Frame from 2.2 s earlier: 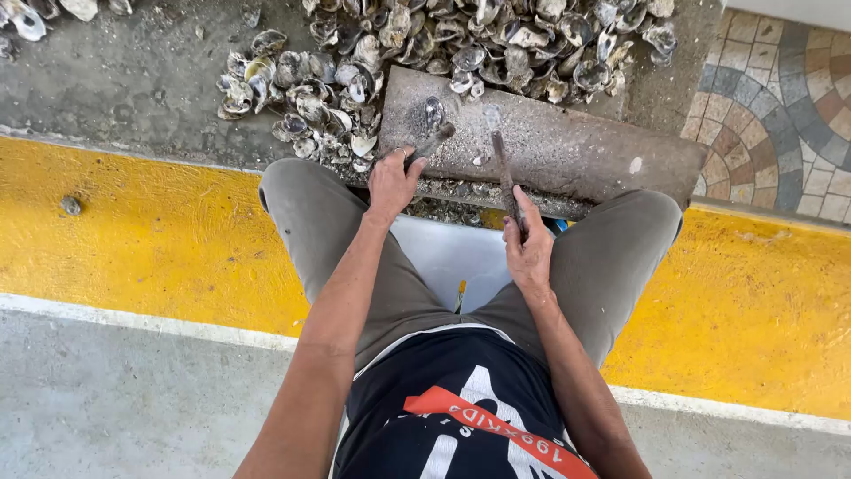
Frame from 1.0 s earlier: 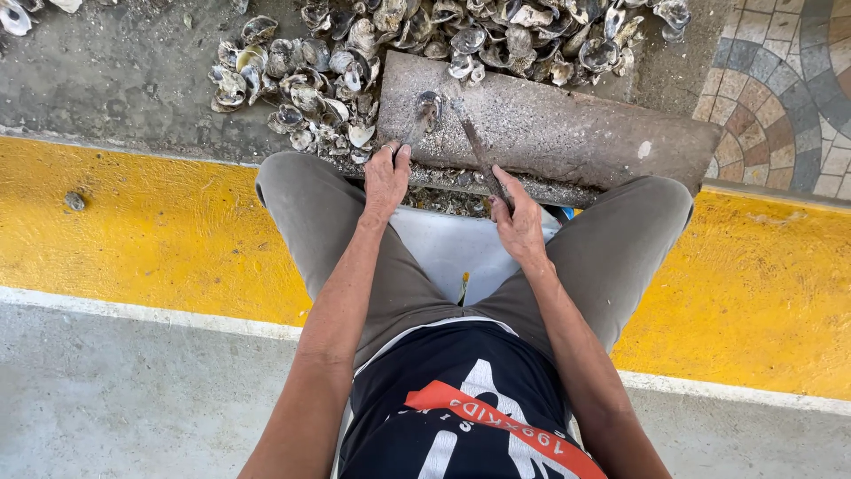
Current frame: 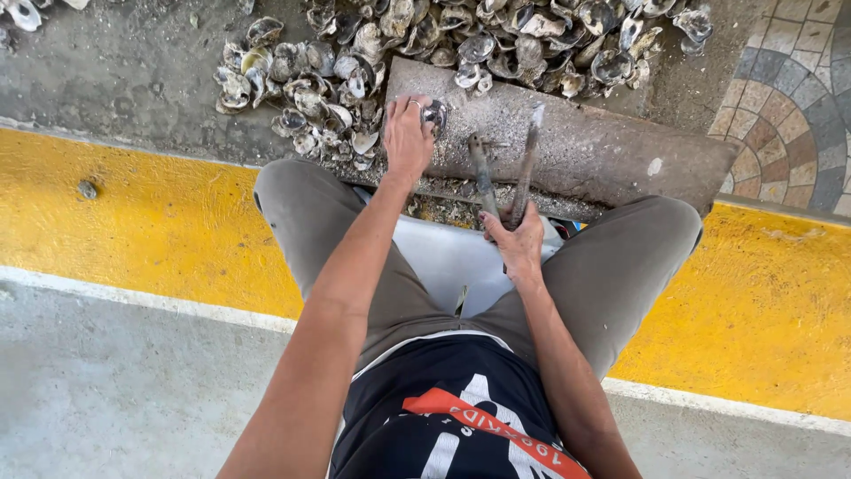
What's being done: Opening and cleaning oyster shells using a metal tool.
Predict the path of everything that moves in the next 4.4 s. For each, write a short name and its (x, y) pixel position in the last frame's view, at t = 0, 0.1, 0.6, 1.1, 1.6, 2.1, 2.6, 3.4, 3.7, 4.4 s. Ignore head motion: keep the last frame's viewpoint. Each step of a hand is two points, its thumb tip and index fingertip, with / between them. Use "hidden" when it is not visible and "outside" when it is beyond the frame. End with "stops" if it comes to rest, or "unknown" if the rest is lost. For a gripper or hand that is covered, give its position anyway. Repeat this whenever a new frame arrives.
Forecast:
long flat metal striking bar: (527, 166) (519, 167) (517, 167) (513, 169) (512, 164) (504, 143) (501, 140) (536, 149) (544, 140) (551, 139)
gray-handled punch tool with a nail tip: (484, 184) (484, 184) (482, 184) (479, 186) (482, 183) (477, 155) (475, 151) (495, 167) (489, 153) (507, 152)
dark oval oyster shell: (433, 116) (438, 119) (441, 110) (401, 152) hidden hidden hidden hidden hidden hidden
gray oyster shell with a ragged pale rim: hidden hidden hidden hidden hidden hidden hidden (423, 138) (440, 168) (446, 199)
left hand: (428, 125)/(427, 104) (428, 125)/(435, 94) (429, 102)/(430, 98) (409, 154)/(404, 155) outside outside outside (430, 137)/(426, 120) (441, 170)/(450, 158) (445, 199)/(457, 190)
right hand: (483, 215)/(504, 211) (483, 214)/(503, 211) (482, 213)/(500, 210) (482, 213)/(498, 214) (481, 207)/(498, 208) (476, 187)/(497, 185) (472, 182)/(493, 177) (485, 192)/(508, 194) (480, 197)/(514, 192) (493, 197)/(518, 191)

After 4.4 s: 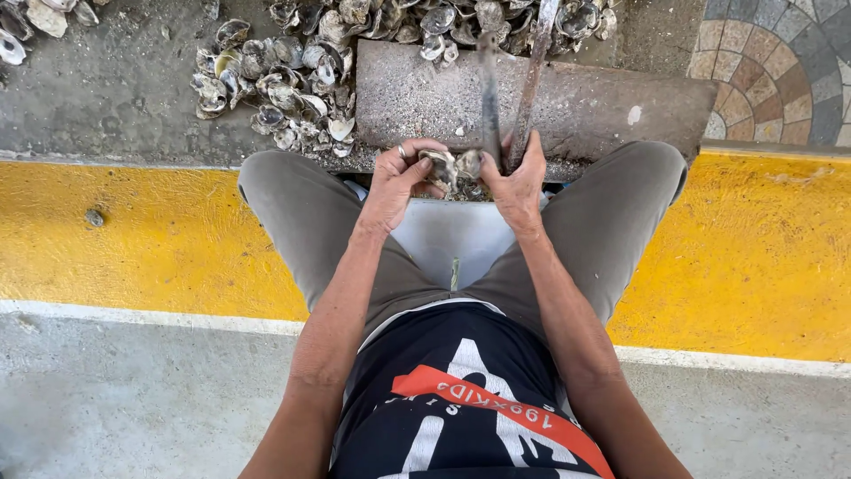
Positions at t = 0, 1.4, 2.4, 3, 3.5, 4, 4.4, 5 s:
long flat metal striking bar: (531, 87) (518, 102) (450, 142) (446, 141) (449, 115) (431, 99) (437, 104) (488, 78)
gray-handled punch tool with a nail tip: (489, 106) (483, 134) (399, 121) (396, 124) (406, 122) (407, 127) (409, 127) (461, 145)
gray oyster shell with a ragged pale rim: (441, 170) (437, 97) stops
left hand: (433, 161)/(444, 151) (421, 117)/(413, 111) (398, 138)/(405, 149) (400, 141)/(406, 149) (406, 140)/(403, 141) (406, 142)/(397, 137) (408, 143)/(398, 136) (441, 171)/(434, 152)
right hand: (482, 154)/(505, 145) (474, 164)/(494, 157) (460, 188)/(462, 196) (460, 183)/(457, 190) (467, 157)/(469, 158) (457, 137)/(462, 103) (457, 146)/(463, 112) (461, 147)/(475, 136)

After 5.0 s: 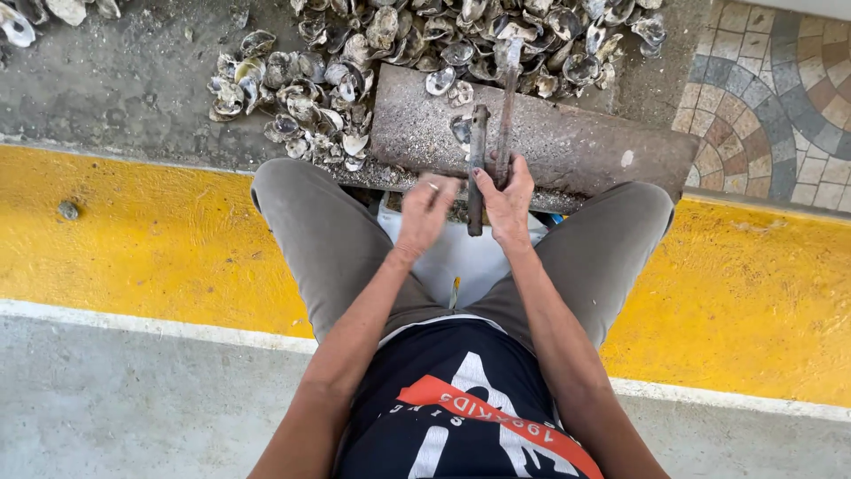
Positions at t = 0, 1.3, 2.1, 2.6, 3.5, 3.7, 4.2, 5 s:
long flat metal striking bar: (507, 113) (524, 146) (520, 147) (516, 132) (519, 126) (516, 122) (522, 137) (497, 152)
gray-handled punch tool with a nail tip: (476, 170) (500, 196) (497, 194) (493, 179) (493, 172) (490, 172) (495, 188) (405, 159)
gray oyster shell with a ragged pale rim: (461, 129) (429, 138) (265, 21) hidden hidden hidden hidden hidden
round silvery oyster shell: hidden hidden hidden hidden outside (410, 10) (445, 140) (445, 140)
left hand: (454, 192)/(449, 174) (413, 139)/(417, 136) (267, 21)/(278, 27) outside outside outside (436, 148)/(423, 141) (407, 140)/(421, 161)
right hand: (476, 172)/(489, 163) (496, 193)/(509, 178) (497, 187)/(505, 177) (493, 171)/(502, 162) (492, 164)/(503, 156) (491, 165)/(500, 159) (492, 182)/(505, 170) (494, 197)/(488, 196)

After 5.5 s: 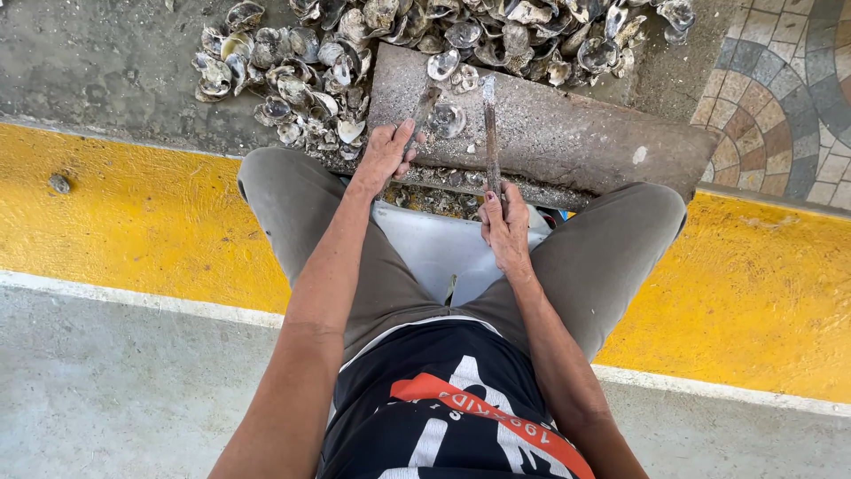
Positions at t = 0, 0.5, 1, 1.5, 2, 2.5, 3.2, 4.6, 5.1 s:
long flat metal striking bar: (492, 144) (475, 127) (454, 130) (467, 110) (460, 122) (467, 138) (479, 133) (482, 163) (522, 128)
gray-handled punch tool with a nail tip: (408, 141) (413, 130) (412, 136) (419, 135) (419, 131) (422, 134) (421, 138) (421, 96) (396, 92)
small white-rimmed oval oyster shell: (443, 64) (443, 64) hidden hidden hidden hidden hidden hidden (547, 72)
small white jagged shell piece: (464, 79) (464, 79) (464, 79) (464, 79) (464, 79) (464, 79) (464, 79) (464, 79) (534, 89)
left hand: (412, 119)/(421, 143) (416, 120)/(422, 143) (421, 129)/(412, 150) (422, 125)/(417, 145) (423, 128)/(421, 139) (424, 128)/(421, 130) (420, 142)/(431, 137) (438, 115)/(421, 113) (427, 102)/(417, 97)
right hand: (489, 193)/(484, 189) (487, 171)/(492, 156) (473, 181)/(476, 140) (483, 174)/(488, 137) (480, 175)/(479, 139) (484, 179)/(487, 140) (492, 180)/(508, 151) (491, 206)/(494, 176) (516, 171)/(525, 137)

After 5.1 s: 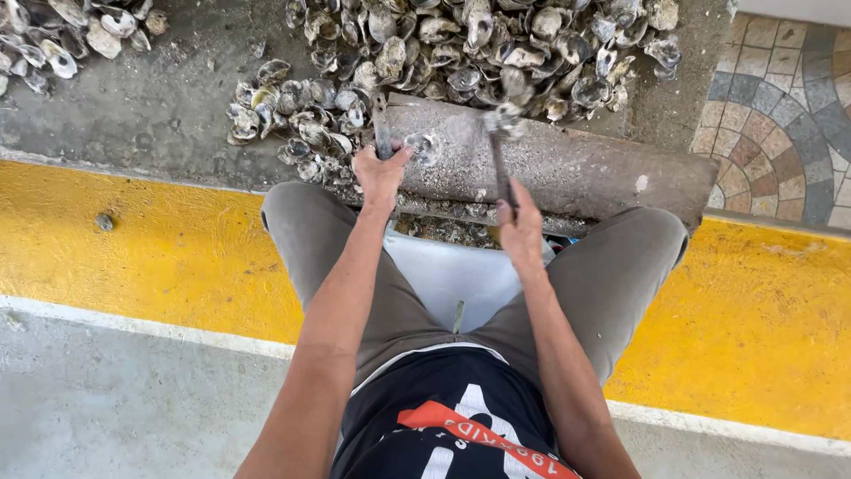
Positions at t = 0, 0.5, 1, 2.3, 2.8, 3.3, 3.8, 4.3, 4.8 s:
long flat metal striking bar: (500, 166) (505, 173) (499, 172) (458, 135) (458, 141) (465, 182) (458, 192) (445, 189) (475, 177)
gray-handled punch tool with a nail tip: (383, 140) (383, 152) (396, 159) (404, 168) (406, 169) (398, 158) (405, 204) (403, 203) (401, 166)
small white-rimmed oval oyster shell: (509, 120) (508, 161) stops
small white jagged shell piece: (513, 129) (527, 154) stops
left hand: (412, 147)/(402, 143) (386, 144)/(391, 160) (406, 154)/(392, 153) (416, 171)/(399, 160) (417, 169)/(400, 157) (411, 160)/(394, 167) (399, 172)/(424, 188) (395, 167)/(421, 182) (408, 166)/(394, 156)
right hand: (498, 206)/(503, 175) (504, 210)/(512, 182) (500, 211)/(508, 181) (466, 205)/(483, 168) (470, 210)/(477, 178) (475, 223)/(479, 189) (470, 237)/(477, 200) (466, 241)/(467, 204) (486, 230)/(494, 196)

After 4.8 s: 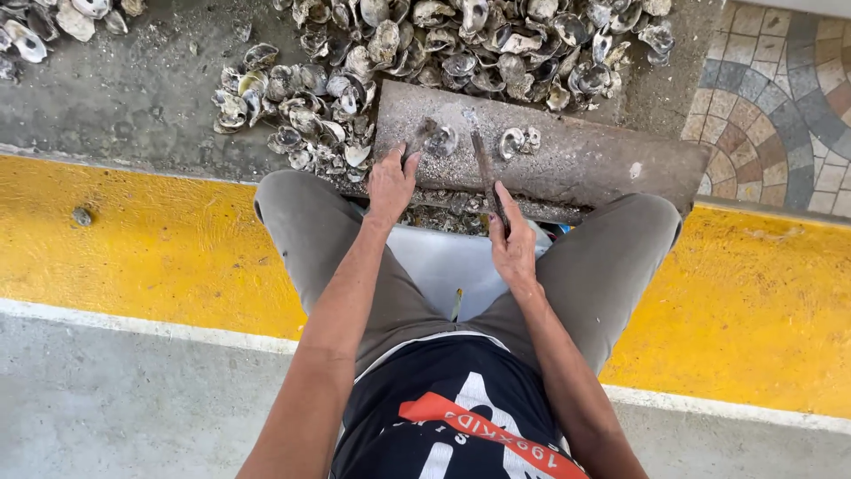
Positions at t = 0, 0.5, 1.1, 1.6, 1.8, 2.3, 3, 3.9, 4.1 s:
long flat metal striking bar: (484, 166) (486, 164) (461, 137) (463, 135) (454, 157) (478, 166) (472, 152) (467, 188) (469, 183)
gray-handled punch tool with a nail tip: (408, 156) (409, 152) (414, 156) (414, 157) (412, 158) (406, 187) (414, 189) (454, 179) (476, 168)
round silvery oyster shell: (441, 140) (441, 140) (441, 140) (441, 140) (441, 140) (433, 122) (450, 124) (443, 131) (443, 131)
left hand: (416, 155)/(402, 146) (417, 153)/(403, 146) (422, 157)/(409, 148) (422, 155)/(407, 145) (423, 155)/(412, 152) (401, 156)/(417, 176) (410, 158)/(428, 178) (454, 161)/(445, 164) (430, 154)/(429, 148)
right hand: (493, 219)/(503, 185) (498, 217)/(504, 183) (479, 193)/(482, 159) (477, 198)/(480, 164) (476, 201)/(473, 167) (488, 214)/(493, 173) (488, 205)/(494, 172) (454, 205)/(466, 169) (482, 198)/(484, 160)

